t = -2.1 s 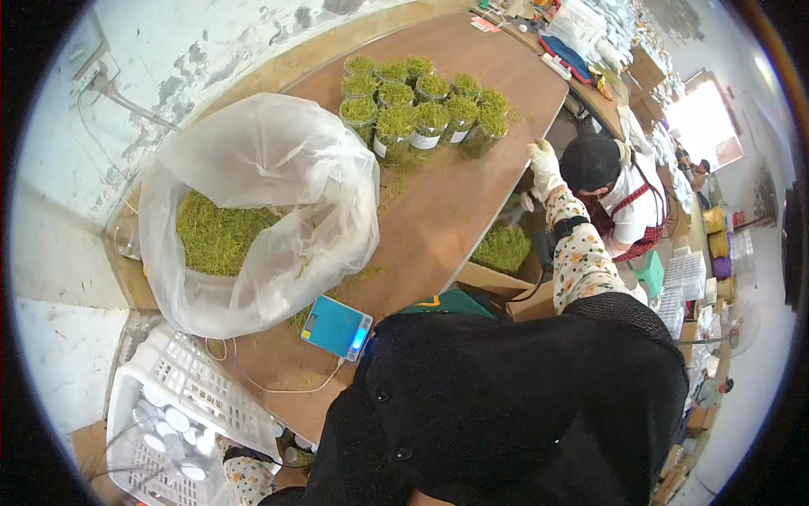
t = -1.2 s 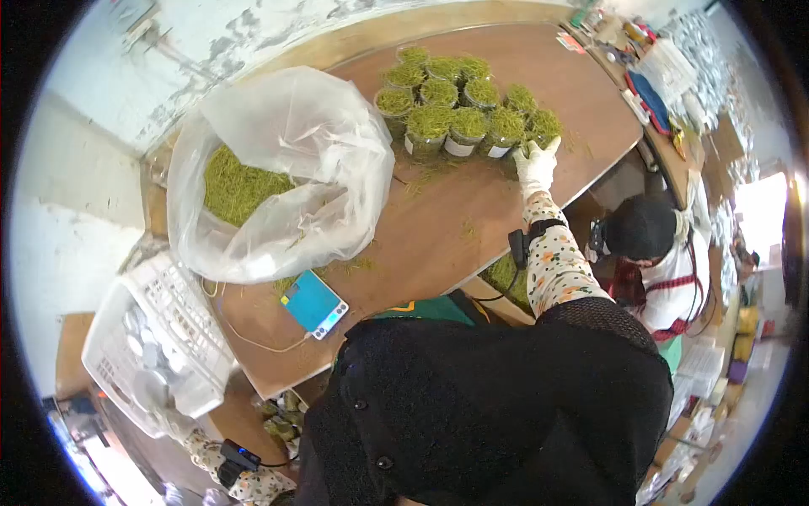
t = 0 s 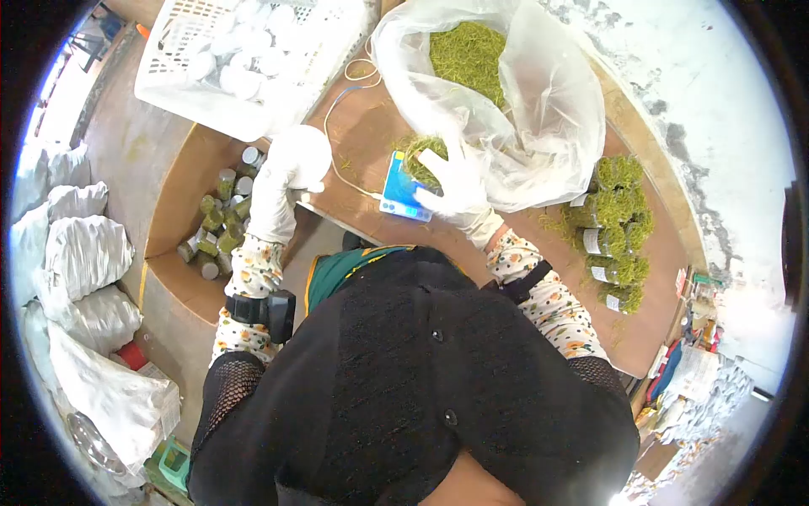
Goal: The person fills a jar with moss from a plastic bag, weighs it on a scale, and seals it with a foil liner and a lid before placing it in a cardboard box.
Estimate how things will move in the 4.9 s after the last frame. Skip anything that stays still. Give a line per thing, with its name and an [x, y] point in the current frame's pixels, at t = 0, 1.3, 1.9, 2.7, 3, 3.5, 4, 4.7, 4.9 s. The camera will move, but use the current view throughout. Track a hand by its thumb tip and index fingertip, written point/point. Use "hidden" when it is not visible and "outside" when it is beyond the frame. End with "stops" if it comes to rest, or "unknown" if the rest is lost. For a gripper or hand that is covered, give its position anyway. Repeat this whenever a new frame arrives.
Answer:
round lid with white liner: [305, 152] [302, 168] [516, 132] [472, 159] [474, 160] [471, 161] [468, 163] [473, 153] [443, 133]
left hand: [288, 158]/[300, 147] [292, 172]/[299, 165] [499, 136]/[502, 120] [441, 193]/[467, 128] [459, 176]/[460, 158] [454, 158]/[453, 152] [466, 156]/[471, 130] [394, 105]/[390, 76] [414, 200]/[406, 128]
right hand: [421, 189]/[425, 154] [498, 77]/[497, 71] [569, 126]/[515, 73] [484, 136]/[473, 129] [485, 137]/[471, 128] [482, 141]/[469, 129] [481, 143]/[468, 132] [485, 137]/[471, 124] [429, 147]/[438, 108]

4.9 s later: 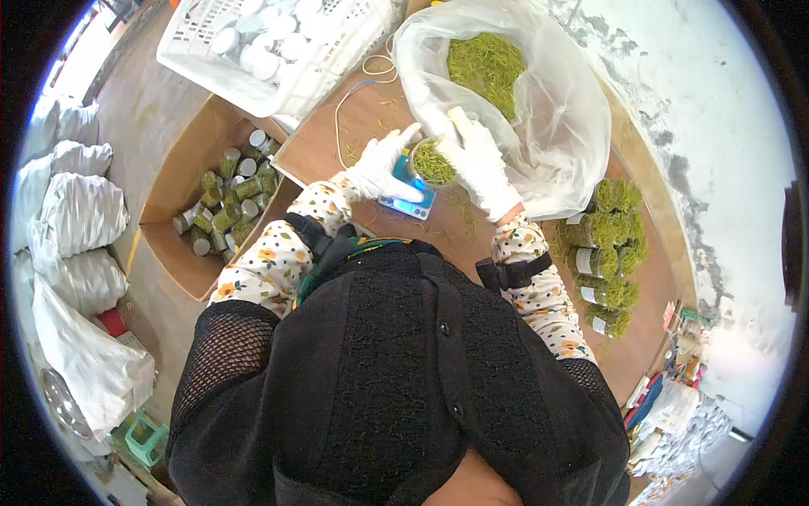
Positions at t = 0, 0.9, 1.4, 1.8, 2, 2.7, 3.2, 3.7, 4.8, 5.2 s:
clear labeled jar of moss: [431, 164] [437, 137] [451, 126] [378, 162] [255, 163] hidden hidden hidden hidden hidden
clear labeled jar of moss: hidden hidden hidden [608, 324] [608, 324] [608, 324] [597, 324] [536, 251] [427, 159] [427, 159]
round lid with white liner: [454, 135] [495, 129] [491, 121] [414, 167] hidden hidden hidden hidden hidden hidden
left hand: [417, 198]/[418, 128] [402, 99]/[449, 109] [451, 162]/[458, 78] [355, 188]/[374, 124] [262, 179]/[263, 128] [229, 107]/[216, 64] [263, 81]/[255, 31] [253, 95]/[233, 47] [246, 118]/[217, 80] [244, 127]/[215, 87]
right hand: [439, 147]/[452, 111] [478, 140]/[487, 88] [503, 103]/[475, 89] [453, 161]/[442, 138] [533, 187]/[539, 165] [593, 321]/[607, 326] [596, 320]/[604, 324] [528, 253]/[545, 237] [511, 103]/[514, 89] [519, 103]/[525, 97]

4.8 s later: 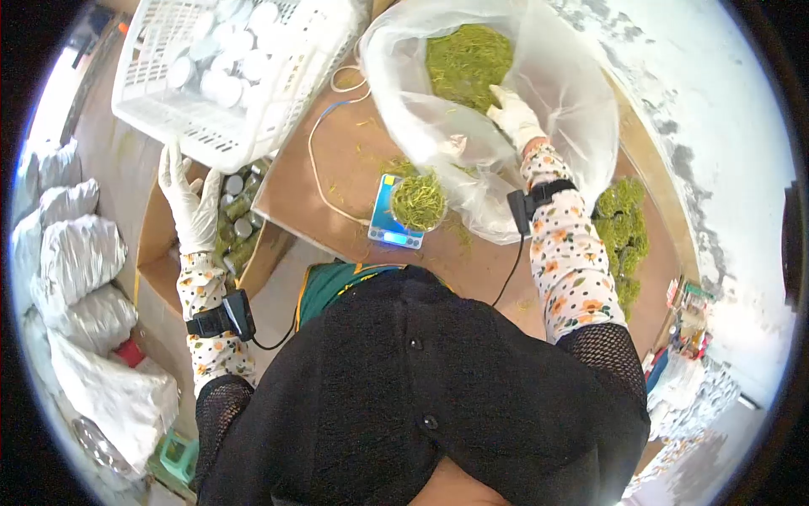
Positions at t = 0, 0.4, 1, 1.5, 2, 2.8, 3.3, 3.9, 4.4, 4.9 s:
tuft of green moss: hidden [507, 104] [483, 111] [406, 171] hidden hidden hidden hidden hidden hidden
tuft of green moss: hidden hidden hidden hidden hidden [496, 109] [509, 108] [412, 183] hidden hidden
left hand: [213, 171]/[174, 139] [214, 178]/[175, 146] [262, 187]/[219, 149] [416, 223]/[395, 141] [418, 219]/[414, 146] [335, 202]/[267, 136] [325, 201]/[258, 144] [326, 203]/[264, 147] [329, 206]/[291, 154] [326, 205]/[296, 160]
right hand: [493, 103]/[495, 87] [502, 101]/[508, 93] [484, 116]/[480, 104] [419, 188]/[415, 182] [418, 192]/[410, 181] [490, 112]/[497, 106] [504, 100]/[502, 93] [422, 188]/[417, 176] [422, 185]/[421, 170] [394, 183]/[388, 175]

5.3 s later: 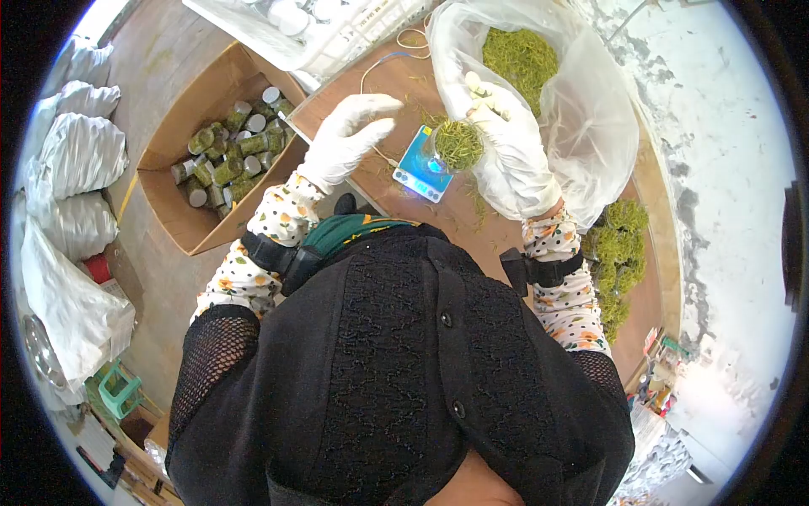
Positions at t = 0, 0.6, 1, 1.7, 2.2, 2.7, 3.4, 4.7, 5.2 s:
round lid with white liner: hidden hidden hidden hidden hidden outside [543, 241] [452, 150] [451, 148]
left hand: [388, 126]/[393, 102] [365, 125]/[367, 130] [236, 204]/[234, 196] outside [360, 4]/outside outside [551, 232]/[545, 225] [450, 178]/[458, 114] [450, 185]/[454, 111]
right hand: [473, 111]/[472, 87] [532, 83]/[528, 69] [553, 85]/[555, 81] [592, 134]/[592, 133] [596, 166]/[593, 169] [572, 128]/[573, 116] [516, 261]/[525, 240] [440, 165]/[447, 126] [443, 171]/[441, 127]

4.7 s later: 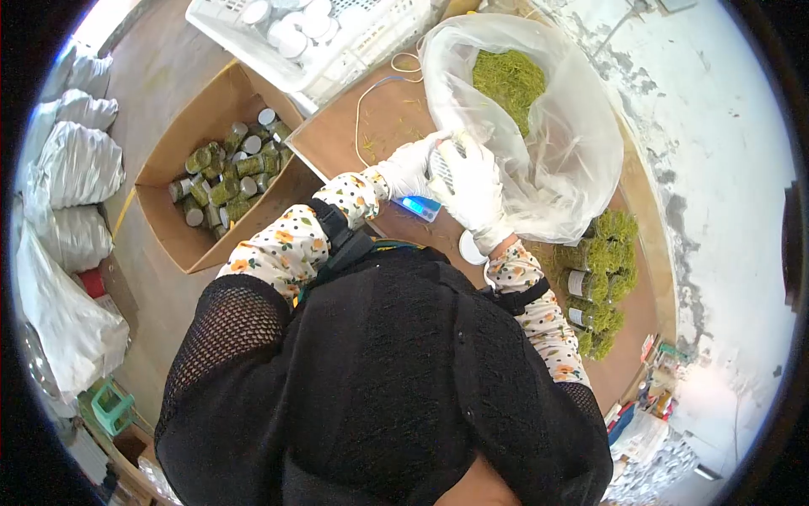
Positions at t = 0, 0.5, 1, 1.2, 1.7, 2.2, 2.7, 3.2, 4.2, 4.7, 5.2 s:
clear labeled jar of moss: [440, 175] [439, 173] [471, 156] [495, 127] [476, 124] [460, 110] [218, 129] hidden hidden hidden hidden
clear labeled jar of moss: hidden hidden hidden hidden hidden hidden [578, 337] [578, 337] [553, 285] [445, 165] [448, 165]
round lid with white liner: [447, 167] [446, 165] [522, 155] [553, 129] [536, 126] [512, 114] [231, 125] hidden hidden hidden hidden
left hand: [446, 195]/[452, 133] [445, 201]/[448, 131] [447, 104]/[479, 126] [476, 107]/[467, 75] [444, 88]/[468, 88] [460, 134]/[431, 63] [218, 133]/[206, 86] [394, 139]/[420, 105] [367, 149]/[377, 119] [365, 151]/[373, 118] [366, 164]/[377, 125]
right hand: [436, 181]/[442, 144] [439, 188]/[437, 145] [506, 163]/[520, 108] [547, 143]/[559, 99] [511, 126]/[513, 100] [522, 104]/[497, 78] [538, 210]/[541, 191] [598, 294]/[616, 295] [564, 290]/[575, 277] [447, 188]/[451, 172] [479, 201]/[488, 178]

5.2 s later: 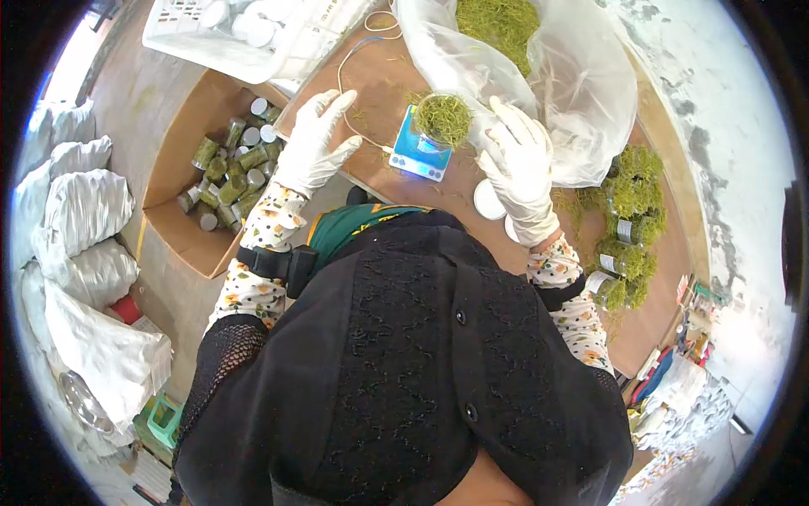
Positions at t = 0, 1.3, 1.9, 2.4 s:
clear labeled jar of moss: [441, 123] [293, 92] [288, 106] [298, 99]
left hand: [352, 139]/[353, 96] [323, 111]/[255, 52] [321, 123]/[248, 68] [331, 119]/[257, 60]
right hand: [484, 157]/[489, 130] [447, 187]/[436, 162] [468, 159]/[462, 137] [448, 185]/[437, 174]

